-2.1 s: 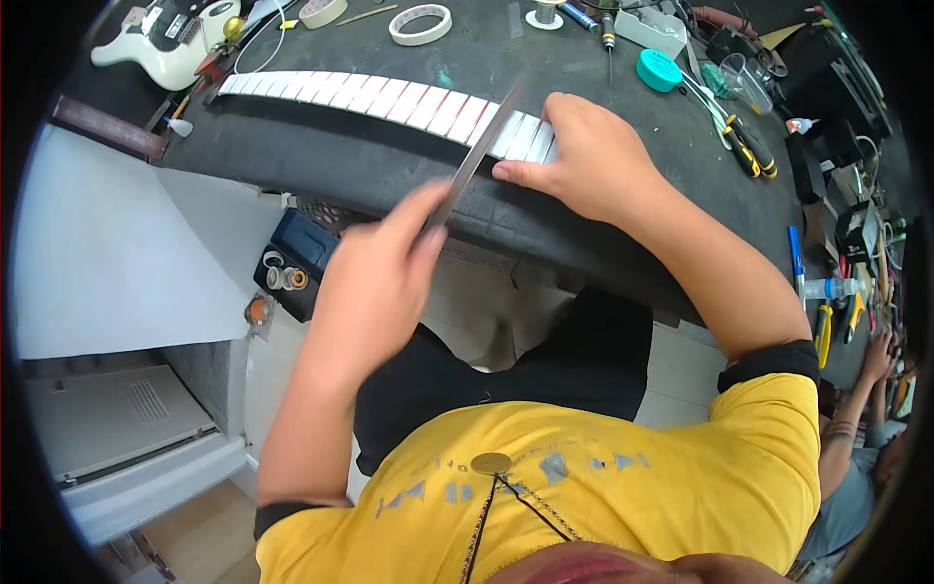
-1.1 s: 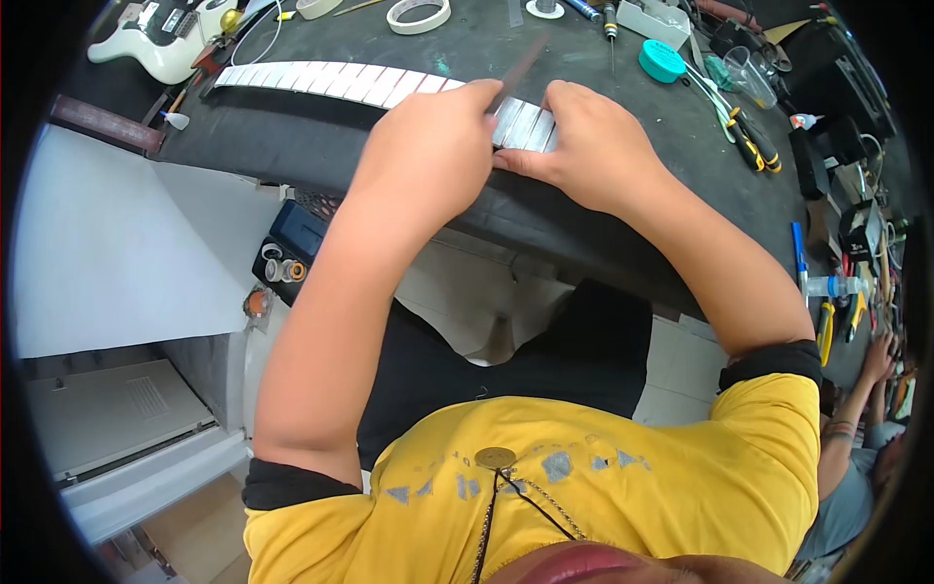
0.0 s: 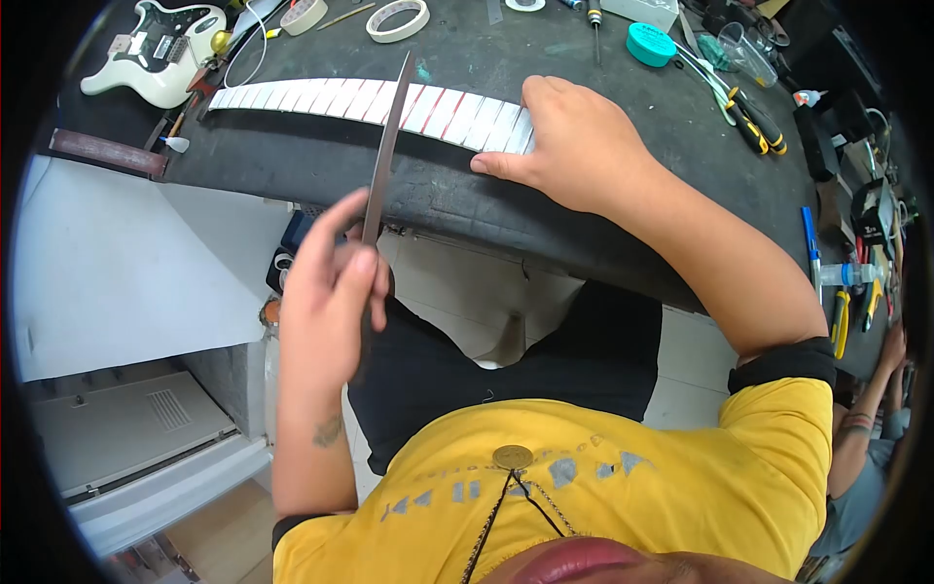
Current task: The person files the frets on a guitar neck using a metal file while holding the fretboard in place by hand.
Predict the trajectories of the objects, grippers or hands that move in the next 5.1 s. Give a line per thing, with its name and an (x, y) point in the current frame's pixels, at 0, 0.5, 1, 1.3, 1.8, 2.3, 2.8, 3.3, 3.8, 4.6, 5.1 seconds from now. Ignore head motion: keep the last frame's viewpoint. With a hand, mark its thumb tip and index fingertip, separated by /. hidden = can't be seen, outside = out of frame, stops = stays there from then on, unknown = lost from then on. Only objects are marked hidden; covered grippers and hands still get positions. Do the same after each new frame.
long metal file: (387, 149) (423, 182) (428, 160) (462, 97) (458, 106) (452, 118) (441, 138) (427, 167) (421, 184) (461, 97) (464, 92)
left hand: (372, 251)/(366, 198) (388, 325)/(394, 257) (393, 276)/(402, 210) (423, 159)/(440, 107) (423, 173)/(435, 123) (417, 189)/(428, 139) (403, 235)/(412, 174) (388, 278)/(394, 218) (387, 307)/(392, 249) (431, 152)/(441, 112) (438, 144)/(447, 104)

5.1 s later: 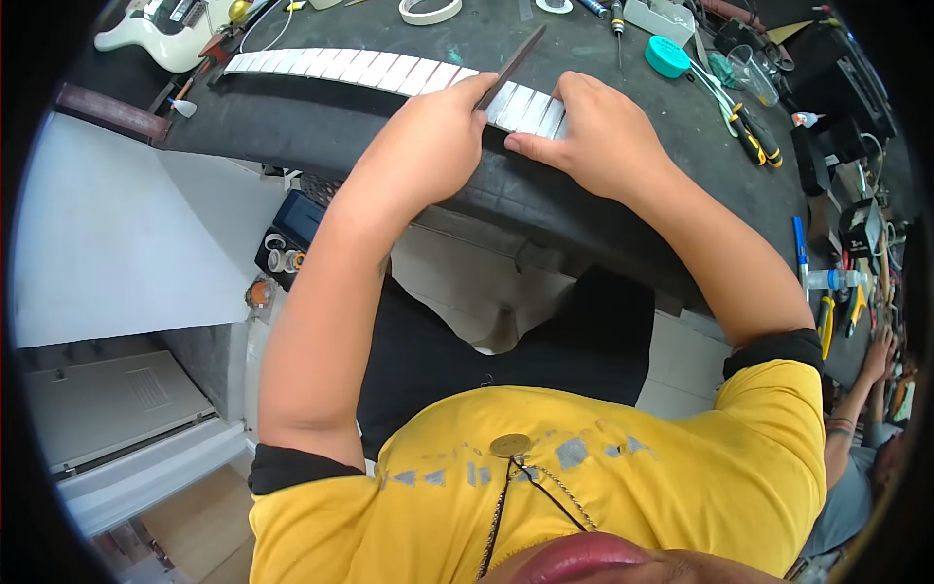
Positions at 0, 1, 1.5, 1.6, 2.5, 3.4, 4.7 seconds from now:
long metal file: (504, 76) (486, 97) (466, 127) (497, 79) (442, 151) (452, 139) (451, 133)
left hand: (474, 121)/(484, 85) (452, 157)/(464, 112) (427, 210)/(438, 156) (468, 119)/(479, 87) (398, 229)/(412, 180) (407, 232)/(420, 180) (404, 214)/(418, 163)

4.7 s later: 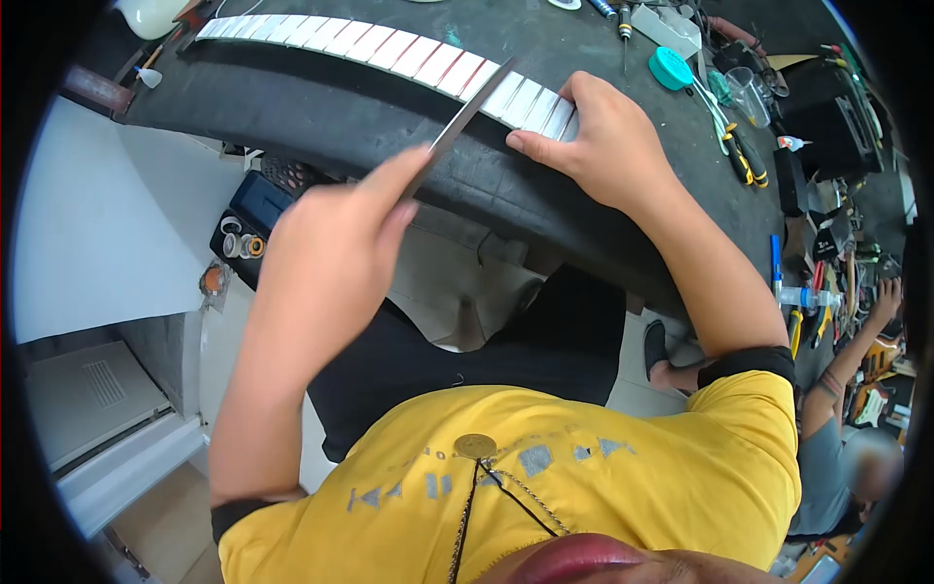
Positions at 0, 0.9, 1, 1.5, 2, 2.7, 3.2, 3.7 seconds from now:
long metal file: (458, 124) (449, 145) (436, 166) (437, 166) (443, 156) (509, 66) (509, 65) (489, 91)
left hand: (395, 212)/(416, 154) (387, 247)/(414, 184) (376, 282)/(393, 218) (376, 277)/(398, 211) (390, 268)/(404, 203) (478, 109)/(493, 71) (473, 115)/(486, 77) (442, 160)/(459, 112)

